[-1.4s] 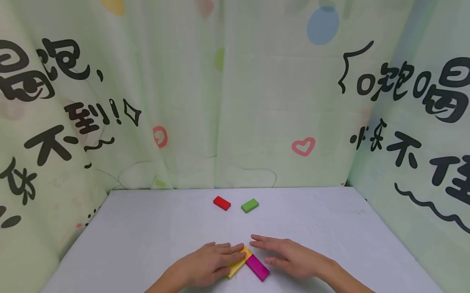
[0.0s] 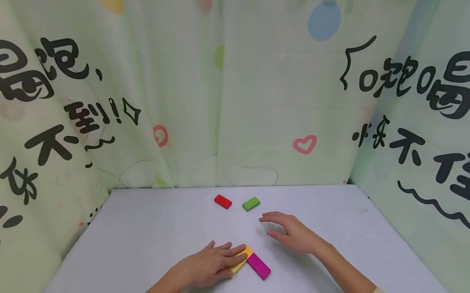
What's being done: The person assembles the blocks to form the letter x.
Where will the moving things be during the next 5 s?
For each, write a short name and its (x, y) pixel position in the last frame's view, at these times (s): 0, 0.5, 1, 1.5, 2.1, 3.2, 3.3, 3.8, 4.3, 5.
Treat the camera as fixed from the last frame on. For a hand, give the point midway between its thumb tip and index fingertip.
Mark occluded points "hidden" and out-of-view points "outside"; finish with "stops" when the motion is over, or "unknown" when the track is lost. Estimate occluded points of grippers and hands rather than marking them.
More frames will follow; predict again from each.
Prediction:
right hand: (269, 225) (269, 214) (266, 208) (263, 203) (259, 202) stops

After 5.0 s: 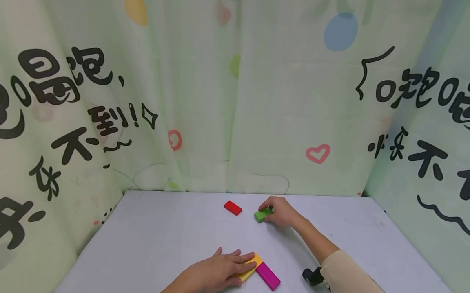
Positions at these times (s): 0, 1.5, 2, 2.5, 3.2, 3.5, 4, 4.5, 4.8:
green rectangular block: (264, 215) (263, 229) (265, 234) (265, 240) (267, 248) stops
right hand: (268, 213) (267, 227) (269, 232) (269, 238) (270, 247) (270, 249) stops

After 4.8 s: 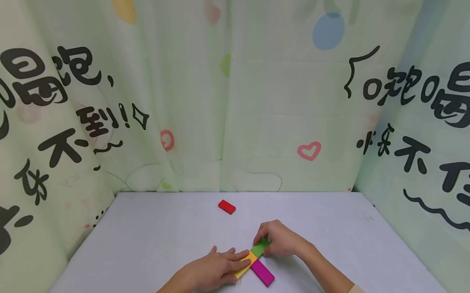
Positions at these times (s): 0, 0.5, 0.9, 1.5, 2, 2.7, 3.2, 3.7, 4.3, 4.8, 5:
right hand: (263, 248) (263, 248) (263, 248) (263, 250) (263, 248) (263, 246) (264, 247) (264, 256) (261, 266) stops

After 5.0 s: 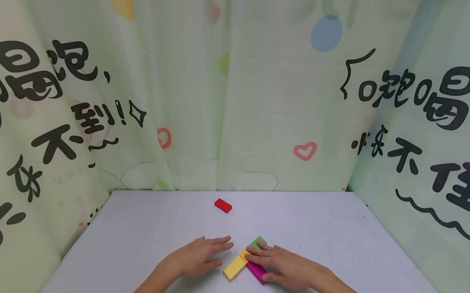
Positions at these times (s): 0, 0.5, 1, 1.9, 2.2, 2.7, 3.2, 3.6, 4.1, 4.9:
left hand: (235, 253) (234, 249) (231, 239) (229, 216) (228, 206) (229, 202) (234, 203) stops

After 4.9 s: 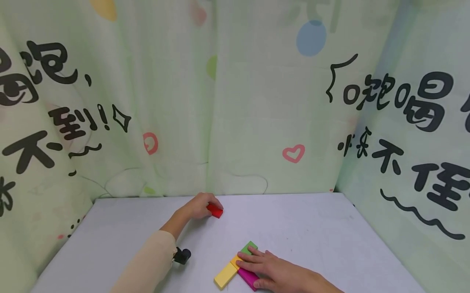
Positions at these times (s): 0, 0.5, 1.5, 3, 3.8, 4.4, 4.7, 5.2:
red rectangular block: (214, 211) (212, 211) (218, 219) (222, 239) (225, 246) (227, 249) stops
left hand: (225, 210) (223, 211) (228, 219) (232, 240) (235, 246) (236, 249) stops

